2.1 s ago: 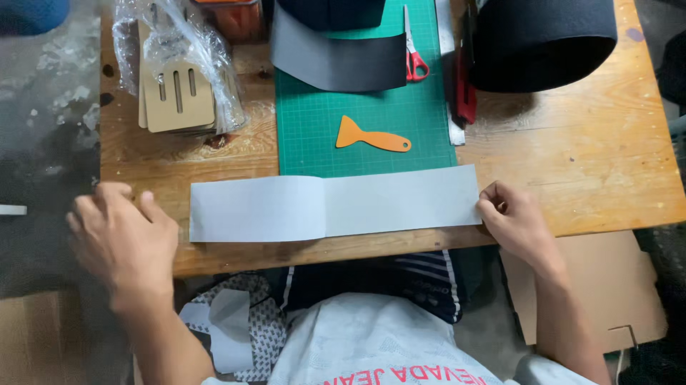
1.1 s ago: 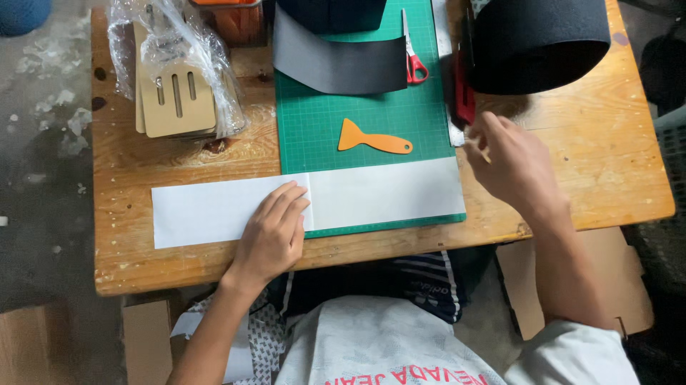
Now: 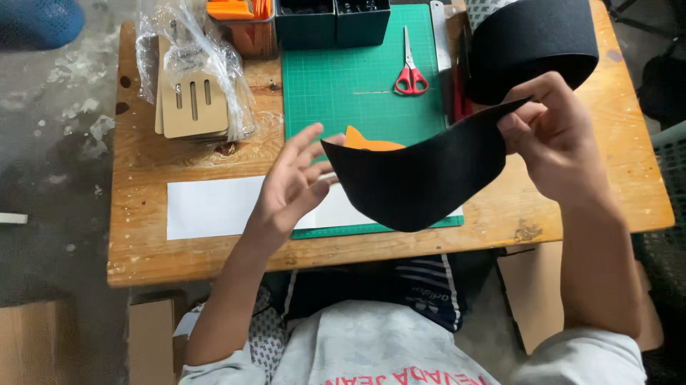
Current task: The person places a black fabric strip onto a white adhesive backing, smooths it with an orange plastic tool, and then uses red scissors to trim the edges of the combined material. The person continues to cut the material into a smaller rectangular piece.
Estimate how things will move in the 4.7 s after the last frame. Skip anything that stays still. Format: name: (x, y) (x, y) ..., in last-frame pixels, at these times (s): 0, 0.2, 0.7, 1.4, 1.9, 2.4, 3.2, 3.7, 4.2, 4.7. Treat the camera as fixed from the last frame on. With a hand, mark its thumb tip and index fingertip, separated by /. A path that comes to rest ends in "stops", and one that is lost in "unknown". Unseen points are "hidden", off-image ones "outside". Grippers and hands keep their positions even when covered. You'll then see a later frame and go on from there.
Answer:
white adhesive backing strip: (319, 207) (319, 207) (319, 207) (319, 207) (319, 207) (319, 207) (304, 186) (288, 181) stops
black fabric strip: (418, 180) (421, 184) (404, 204) (412, 184) (396, 201) (418, 195) (400, 198) (388, 194) stops
left hand: (325, 182)/(322, 125) (349, 197)/(353, 192) (332, 198)/(311, 208) (339, 202)/(330, 189) (330, 212)/(306, 223) (323, 204)/(297, 213) (298, 203)/(304, 203) (296, 202)/(306, 187) stops
right hand: (504, 121)/(511, 106) (504, 139)/(511, 125) (479, 195)/(474, 187) (423, 212)/(535, 175) (457, 220)/(482, 182) (504, 185)/(493, 165) (461, 189)/(473, 201) (454, 191)/(457, 200) (449, 191)/(449, 197) (447, 190)/(456, 201)

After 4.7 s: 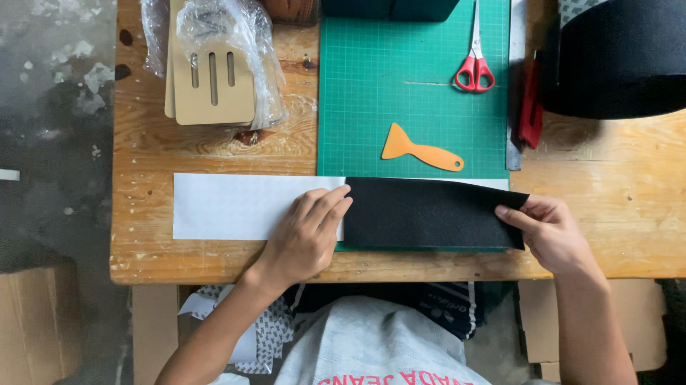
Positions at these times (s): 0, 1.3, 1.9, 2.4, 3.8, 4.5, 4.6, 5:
white adhesive backing strip: (327, 198) (329, 196) (338, 186) (343, 189) (346, 193) (352, 202) (354, 218) (353, 263)
black fabric strip: (433, 214) (432, 214) (431, 210) (430, 210) (428, 210) (429, 215) (432, 224) (431, 265)
left hand: (333, 218)/(350, 200) (334, 222)/(354, 196) (335, 216)/(356, 192) (335, 219)/(357, 193) (340, 221)/(360, 196) (353, 240)/(361, 202) (360, 287)/(360, 212) (319, 283)/(339, 268)
right hand: (499, 211)/(508, 225) (496, 209)/(519, 228) (503, 206)/(515, 222) (501, 205)/(515, 221) (498, 206)/(517, 218) (476, 242)/(498, 196) (463, 274)/(502, 209) (529, 302)/(509, 278)

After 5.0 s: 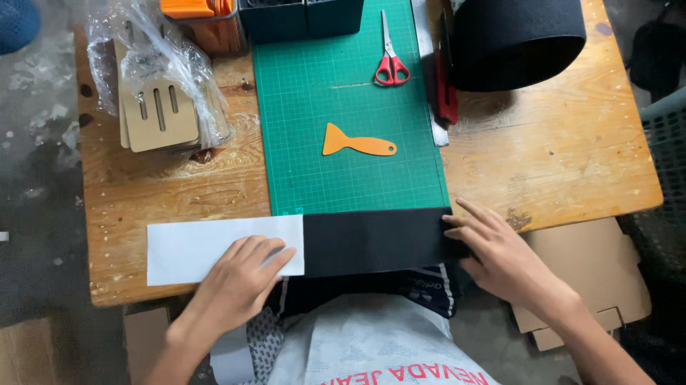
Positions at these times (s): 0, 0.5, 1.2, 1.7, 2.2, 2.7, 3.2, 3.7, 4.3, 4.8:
white adhesive backing strip: (298, 244) (291, 195) (276, 181) (276, 179) (273, 191) (272, 197) (268, 197) (282, 190) stops
orange plastic scraper: (356, 143) (356, 143) (405, 139) (428, 171) (393, 170) (317, 174) (278, 183) (365, 166) (430, 185) (414, 190)
left hand: (276, 270)/(291, 253) (282, 186)/(297, 167) (414, 233)/(404, 197) (451, 236)/(425, 191) (457, 245)/(424, 199) (453, 248)/(421, 197) (453, 248)/(426, 208) (458, 241)/(433, 196) (464, 249)/(432, 207) (455, 242)/(436, 208)
right hand: (471, 257)/(449, 238) (423, 156)/(443, 144) (414, 150)/(408, 137) (439, 179)/(439, 181) (404, 176)/(401, 182) (327, 178)/(324, 183) (290, 180)/(292, 183) (376, 175)/(361, 160) (440, 198)/(432, 196) (423, 201)/(422, 202)

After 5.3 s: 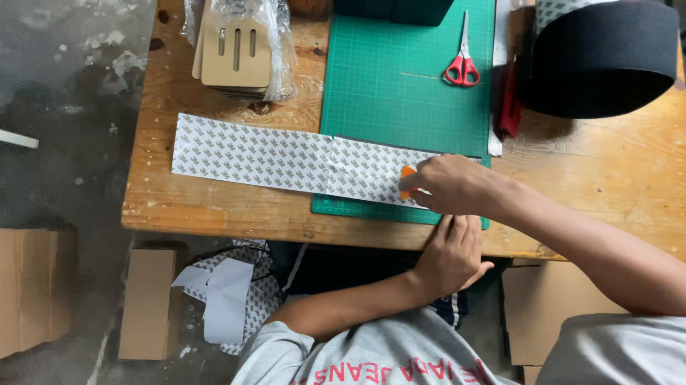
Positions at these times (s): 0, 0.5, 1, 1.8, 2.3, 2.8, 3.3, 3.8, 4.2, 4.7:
white adhesive backing strip: (328, 166) (325, 168) (303, 162) (340, 158) (337, 159) (335, 158) (333, 159) (326, 147) (338, 155) (339, 151)
orange plastic scraper: (408, 182) (339, 173) (315, 162) (455, 200) (445, 197) (414, 190) (368, 182) (313, 173) (375, 175) (377, 185)
left hand: (488, 264)/(476, 219) (485, 261)/(474, 222) (482, 256)/(472, 223) (488, 268)/(484, 226) (487, 264)/(485, 224) (482, 263)/(485, 218) (479, 265)/(477, 229) (485, 262)/(484, 233) (380, 210)/(380, 194) (364, 206)/(350, 161)
right hand: (415, 196)/(405, 194) (345, 187)/(337, 185) (321, 172)/(304, 155) (468, 220)/(455, 218) (452, 211)/(449, 213) (423, 202)/(418, 203) (375, 196)/(368, 198) (313, 185)/(313, 183) (380, 185)/(361, 163) (382, 202)/(373, 199)

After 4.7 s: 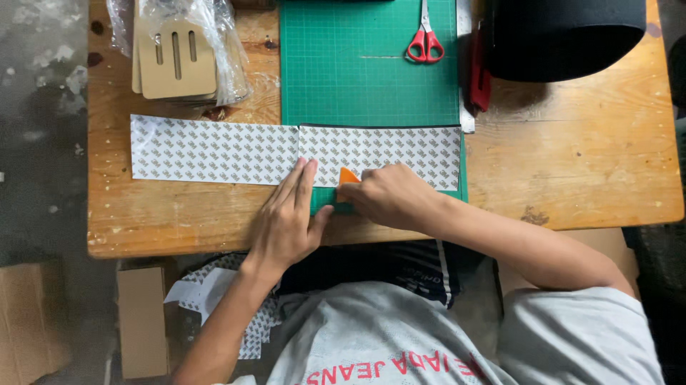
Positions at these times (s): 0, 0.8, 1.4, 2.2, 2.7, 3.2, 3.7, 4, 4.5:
white adhesive backing strip: (299, 152) (299, 176) (391, 171) (446, 183) (436, 176) (442, 181) (448, 184) (447, 189) (433, 187)
orange plastic scraper: (347, 181) (468, 176) (426, 153) (432, 152) (370, 121) (337, 91) (429, 164) (397, 149) (394, 155)
left hand: (333, 206)/(313, 161) (364, 231)/(337, 180) (413, 195)/(395, 148) (470, 253)/(452, 191) (467, 249)/(448, 189) (467, 243)/(451, 187) (462, 245)/(451, 194) (458, 249)/(440, 198) (459, 252)/(438, 198)
right hand: (355, 198)/(346, 196) (462, 193)/(461, 176) (416, 170)/(413, 145) (432, 164)/(428, 165) (371, 124)/(371, 127) (330, 100)/(326, 97) (431, 176)/(418, 174) (394, 161)/(390, 162) (321, 127)/(325, 126)

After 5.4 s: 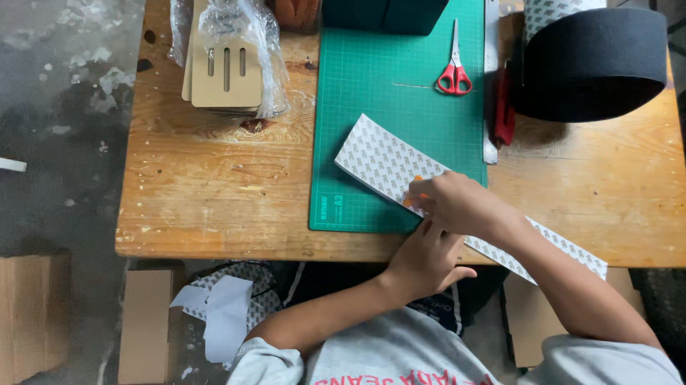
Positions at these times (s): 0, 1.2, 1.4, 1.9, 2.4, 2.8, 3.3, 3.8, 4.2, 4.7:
orange plastic scraper: (415, 190) (322, 134) (340, 140) (398, 187) (358, 169) (324, 143) (395, 161) (379, 165) (374, 168) (361, 176)
left hand: (476, 270)/(463, 226) (470, 277)/(456, 233) (475, 270)/(458, 212) (469, 272)/(453, 231) (466, 279)/(450, 237) (479, 279)/(467, 239) (419, 238)/(408, 212) (452, 227)/(433, 173) stops
right hand: (419, 203)/(409, 205) (323, 154)/(321, 156) (338, 146)/(334, 142) (401, 200)/(398, 199) (365, 179)/(361, 181) (323, 161)/(320, 158) (396, 166)/(388, 156) (377, 157)/(388, 157) (365, 159)/(384, 157) (353, 167)/(367, 166)

